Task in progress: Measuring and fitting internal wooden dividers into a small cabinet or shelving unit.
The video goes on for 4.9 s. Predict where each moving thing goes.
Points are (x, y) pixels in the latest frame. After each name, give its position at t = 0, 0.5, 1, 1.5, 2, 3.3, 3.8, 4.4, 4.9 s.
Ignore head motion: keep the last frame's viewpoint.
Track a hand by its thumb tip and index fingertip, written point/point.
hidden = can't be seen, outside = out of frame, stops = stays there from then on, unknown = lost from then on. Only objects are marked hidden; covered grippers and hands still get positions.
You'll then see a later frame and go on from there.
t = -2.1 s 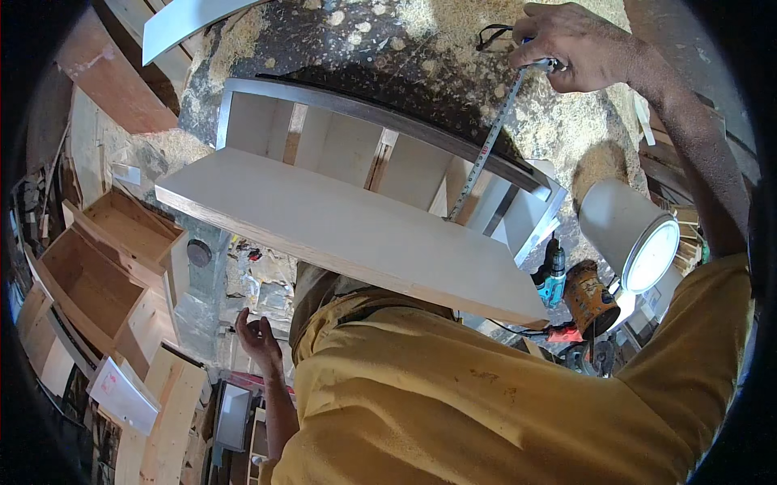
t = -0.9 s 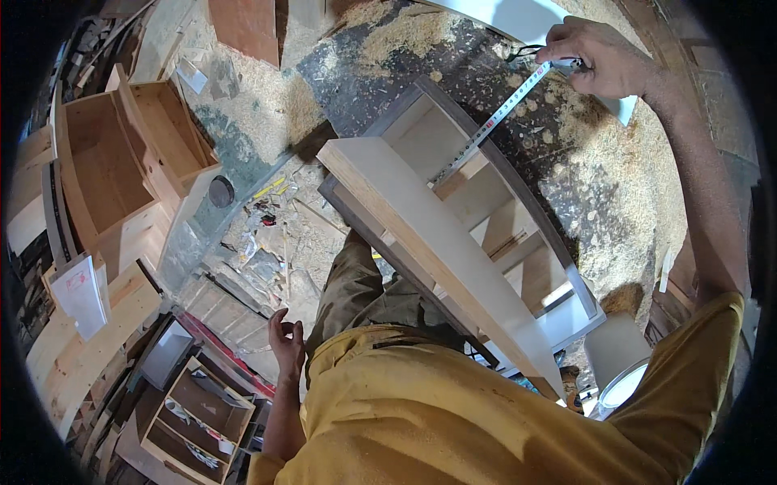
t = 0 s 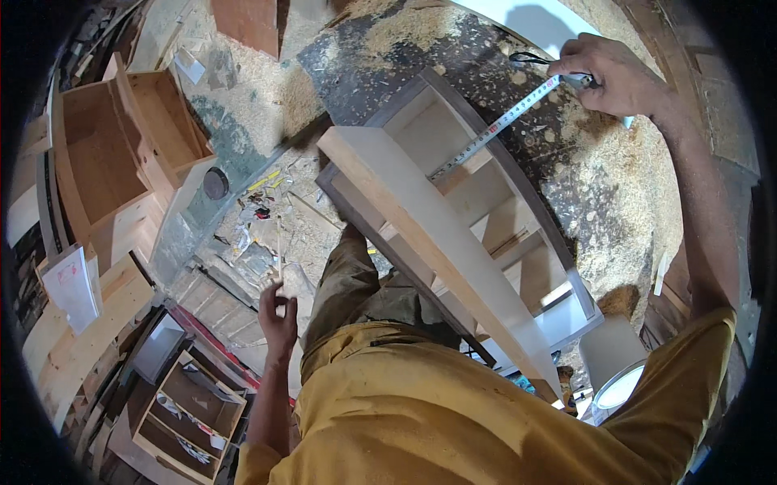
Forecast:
tape measure: (579, 80) (584, 80) (586, 82) (583, 82) (580, 82) (671, 394) (418, 407) (410, 369) (410, 365)
white laminated wooden board: (437, 242) (437, 242) (451, 234) (442, 242) (438, 241) (501, 301) (526, 374) (526, 374) (530, 363)
left hand: (291, 301)/(279, 284) (360, 161)/(364, 106) (379, 153)/(390, 135) (377, 154)/(390, 134) (375, 153)/(388, 138) (354, 136)/(370, 123) (310, 44)/(342, 20) (435, 270)/(517, 262) (441, 266)/(492, 255)
right hand: (593, 91)/(559, 67) (598, 88)/(564, 66) (600, 90)/(564, 66) (595, 89)/(562, 66) (597, 91)/(561, 65) (660, 404)/(679, 369) (415, 409)/(427, 398) (407, 367)/(420, 360) (406, 363)/(420, 355)

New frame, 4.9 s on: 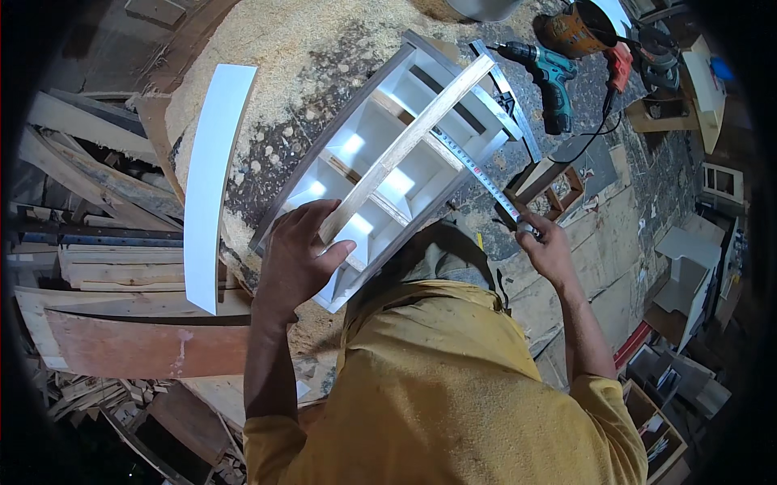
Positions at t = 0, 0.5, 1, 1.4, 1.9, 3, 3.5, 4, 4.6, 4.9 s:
tape measure: (528, 229) (526, 231) (525, 231) (525, 231) (525, 232) outside (319, 17) (312, 39) (312, 41) (262, 37)
white laminated wooden board: (395, 155) (400, 150) (399, 149) (401, 149) (402, 148) (354, 189) (349, 194) (351, 193) (348, 198) (346, 215)
left hand: (348, 244)/(334, 203) (340, 242)/(336, 203) (336, 243)/(333, 207) (338, 241)/(337, 203) (338, 240)/(337, 204) (383, 232)/(336, 199) (369, 233)/(338, 204) (374, 238)/(343, 208) (374, 236)/(340, 208) (376, 225)/(348, 200)
right hand: (521, 236)/(522, 217) (522, 238)/(522, 217) (520, 238)/(519, 218) (521, 238)/(520, 218) (520, 238)/(520, 219) outside (320, 2)/(305, 30) (318, 29)/(307, 51) (318, 30)/(307, 52) (269, 28)/(257, 53)

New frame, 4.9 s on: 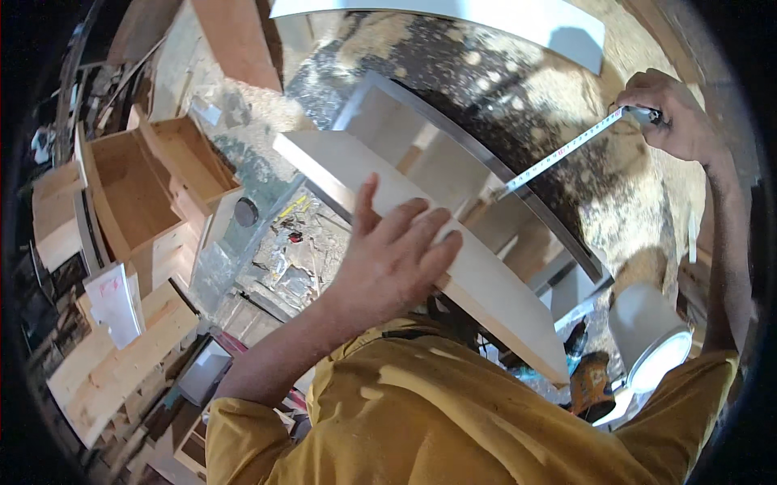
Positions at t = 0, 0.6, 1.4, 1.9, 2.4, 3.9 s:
tape measure: (643, 115) (523, 34) (511, 39) (536, 33) (741, 293) (424, 358)
white laminated wooden board: (431, 242) (406, 218) (403, 215) (405, 219) (444, 253) (491, 264)
left hand: (420, 260)/(448, 234) (449, 270)/(460, 247) (449, 267)/(464, 250) (451, 272)/(462, 247) (434, 289)/(466, 242) (448, 250)/(483, 227)
right hand: (653, 128)/(625, 100) (538, 39)/(504, 25) (526, 41)/(493, 33) (551, 42)/(513, 30) (735, 308)/(741, 261) (421, 356)/(440, 352)

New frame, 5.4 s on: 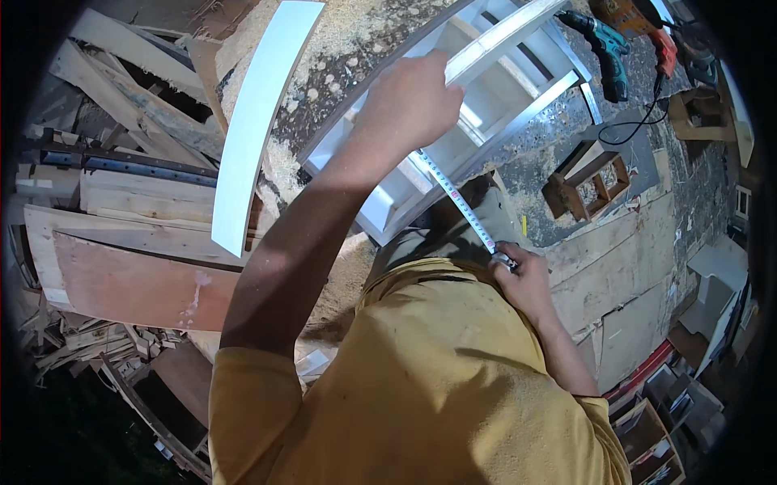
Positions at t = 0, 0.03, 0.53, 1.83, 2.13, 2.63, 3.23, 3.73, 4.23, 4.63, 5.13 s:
tape measure: (504, 261) (501, 263) (495, 262) (583, 123) (560, 111) (552, 116) stops
white laminated wooden board: (437, 82) (438, 83) (442, 77) (449, 86) (454, 84) stops
dark marking pen: hidden hidden hidden hidden hidden (610, 118) (531, 73) (533, 70) (535, 68) (534, 68) (540, 65)
left hand: (459, 88)/(438, 69) (458, 89)/(438, 69) (457, 88)/(437, 69) (449, 101)/(431, 85) (447, 104)/(434, 79) (443, 110)/(431, 91) (447, 114)/(431, 88) stops
right hand: (496, 267)/(499, 250) (494, 267)/(497, 251) (486, 265)/(491, 247) (570, 123)/(581, 120) (542, 117)/(558, 108) (628, 103)/(610, 107) (515, 74)/(515, 71) (514, 71)/(512, 70) (516, 69)/(514, 70) (515, 70)/(513, 71) (520, 66)/(517, 65)

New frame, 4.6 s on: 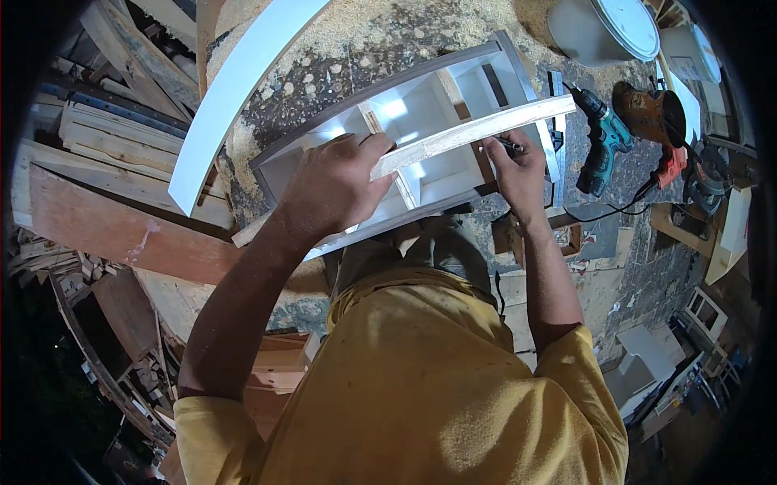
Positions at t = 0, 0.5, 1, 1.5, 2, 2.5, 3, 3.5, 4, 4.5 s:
white laminated wooden board: (410, 155) (409, 153) (404, 150) (405, 147) (413, 141) (417, 138) (412, 136) stops
dark marking pen: (509, 144) (518, 142) (430, 175) (426, 170) (431, 166) (436, 161) (357, 201) (371, 192) (367, 194) (406, 195)
left hand: (386, 178)/(383, 146) (389, 176)/(386, 142) (406, 156)/(391, 155) (410, 153)/(403, 144) (414, 142)/(401, 138) (416, 143)/(399, 136) (412, 138)/(392, 153) (415, 140)/(395, 146) (412, 138)/(392, 146) (422, 142)/(408, 142)
right hand: (488, 140)/(486, 138) (495, 137)/(494, 134) (426, 180)/(427, 171) (410, 170)/(411, 163) (417, 167)/(420, 158) (426, 162)/(426, 155) (350, 205)/(351, 195) (353, 195)/(357, 186) (354, 195)/(355, 184) (403, 197)/(404, 189)

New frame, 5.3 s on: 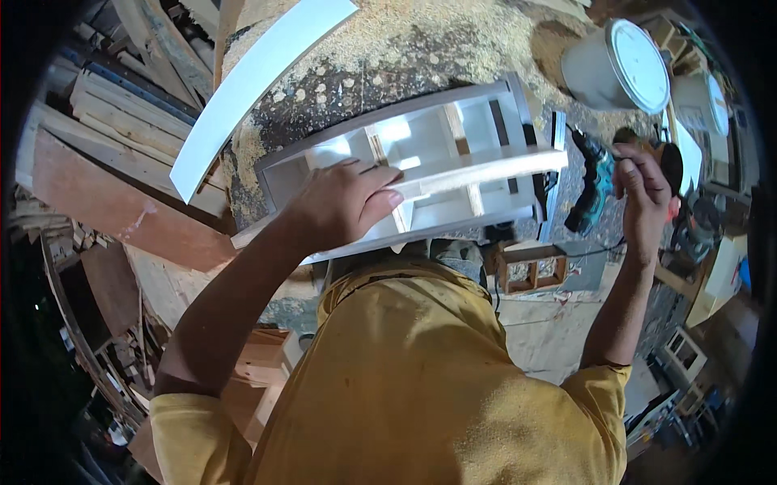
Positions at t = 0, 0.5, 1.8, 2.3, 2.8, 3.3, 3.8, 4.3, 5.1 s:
white laminated wooden board: (407, 186) (406, 191) (407, 195) (398, 196) (385, 198) (384, 198) (379, 196) (356, 211) (360, 217)
dark marking pen: (617, 154) (496, 143) (479, 148) (452, 139) (393, 173) (395, 172) (406, 167) (350, 169) (330, 183)
left hand: (397, 197)/(395, 177) (408, 221)/(394, 186) (407, 225)/(395, 185) (409, 224)/(385, 191) (411, 228)/(377, 201) (414, 231)/(378, 201) (412, 219)/(374, 206) (429, 215)/(396, 217) (411, 224)/(412, 220)
right hand: (622, 164)/(615, 147) (524, 141)/(507, 133) (503, 142)/(492, 141) (471, 135)/(463, 135) (416, 167)/(425, 162) (422, 168)/(426, 162) (430, 163)/(428, 159) (369, 164)/(354, 159) (341, 173)/(342, 172)

